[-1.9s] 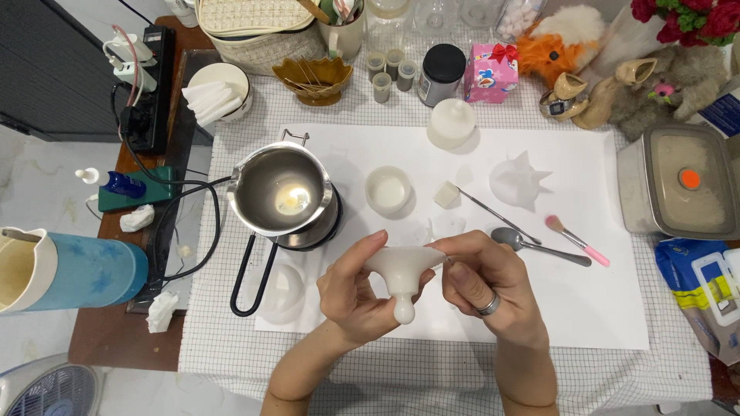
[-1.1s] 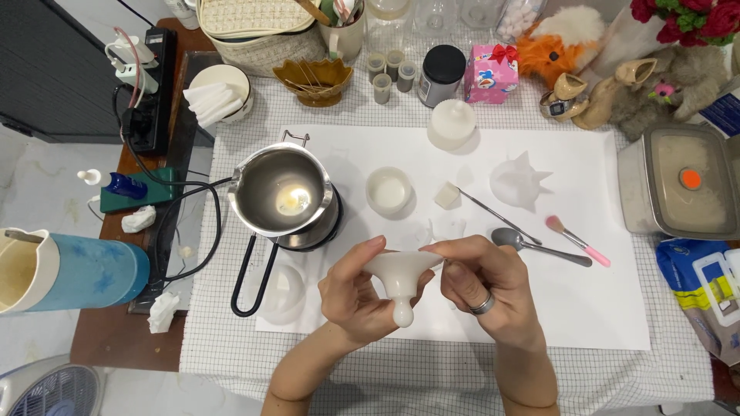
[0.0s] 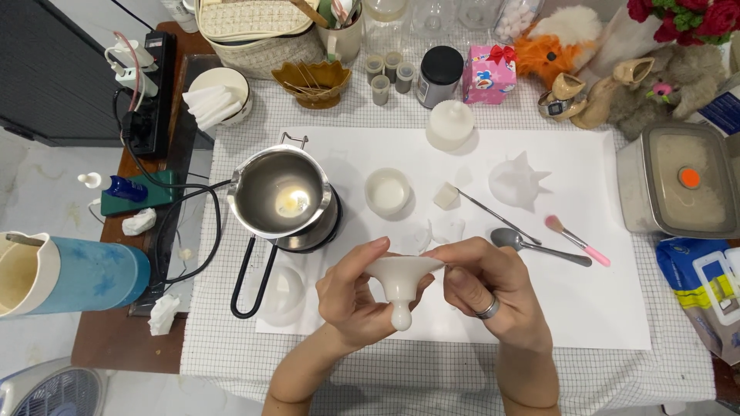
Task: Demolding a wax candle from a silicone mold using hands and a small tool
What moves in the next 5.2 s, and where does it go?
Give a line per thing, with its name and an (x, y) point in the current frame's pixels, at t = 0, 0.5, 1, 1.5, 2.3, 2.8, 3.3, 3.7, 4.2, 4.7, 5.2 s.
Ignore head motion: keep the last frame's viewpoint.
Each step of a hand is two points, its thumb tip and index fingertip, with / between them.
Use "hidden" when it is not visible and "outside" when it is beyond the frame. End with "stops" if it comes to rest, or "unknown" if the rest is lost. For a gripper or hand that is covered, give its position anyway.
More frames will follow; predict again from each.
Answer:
left hand: (428, 280)/(378, 244) (429, 278)/(379, 241) (429, 280)/(382, 240) (430, 276)/(381, 240) (420, 277)/(412, 226) (432, 288)/(408, 270) (435, 290)/(412, 270) (433, 289)/(415, 270) (429, 286)/(419, 272) (422, 282)/(424, 272) (427, 286)/(389, 246)

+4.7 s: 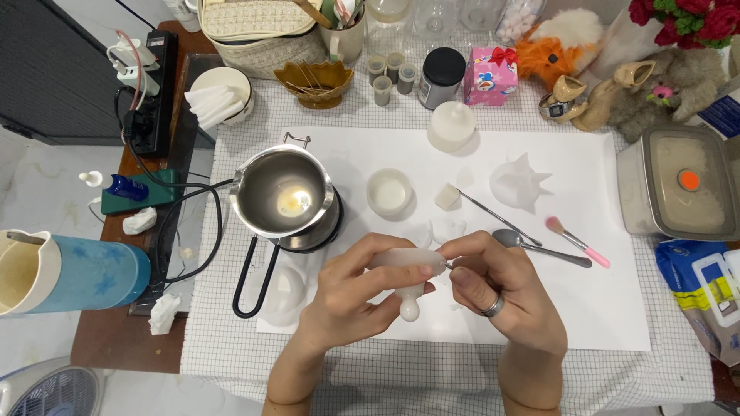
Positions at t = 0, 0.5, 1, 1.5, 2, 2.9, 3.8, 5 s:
white funnel-shaped wax piece with knob: (408, 273) (405, 269) (405, 269) (406, 265) (405, 266) (411, 271) (412, 270) (418, 260)
small thin metal scraping tool: (449, 266) (449, 263) (454, 261) (450, 260) (448, 260) (453, 260) (452, 260) (459, 253)
left hand: (426, 280)/(429, 271) (431, 285)/(394, 244) (429, 291)/(387, 240) (424, 271)/(395, 237) (420, 273)/(399, 234) (423, 283)/(408, 240) (421, 281)/(415, 242) (408, 272)/(408, 229)

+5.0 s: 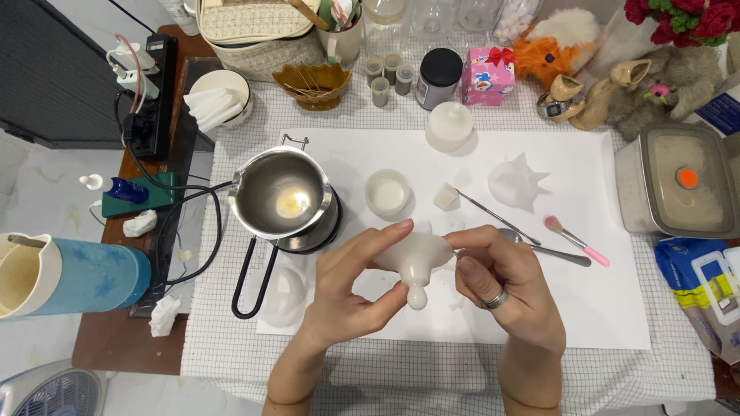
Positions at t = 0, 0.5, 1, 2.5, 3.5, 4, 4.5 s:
left hand: (406, 272)/(405, 229) (415, 282)/(387, 237) (415, 275)/(399, 235) (411, 275)/(401, 245) (411, 279)/(403, 245) (411, 283)/(400, 242) (406, 283)/(417, 259)

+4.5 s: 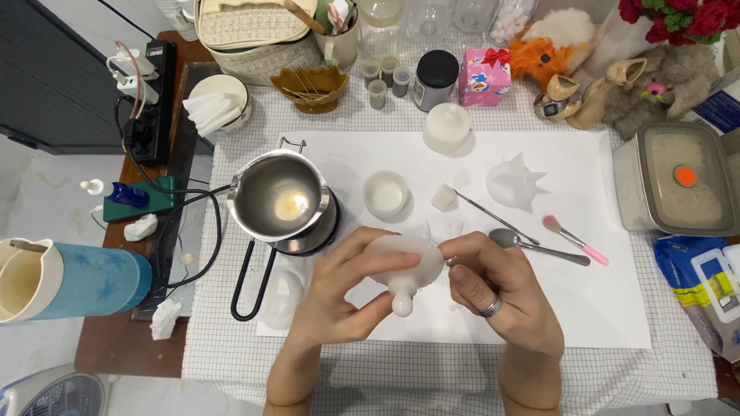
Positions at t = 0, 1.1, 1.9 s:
left hand: (401, 283)/(412, 260) (394, 279)/(396, 250) (392, 264)/(403, 257)
right hand: (458, 271)/(439, 259) (457, 265)/(438, 257) (463, 259)/(453, 247)

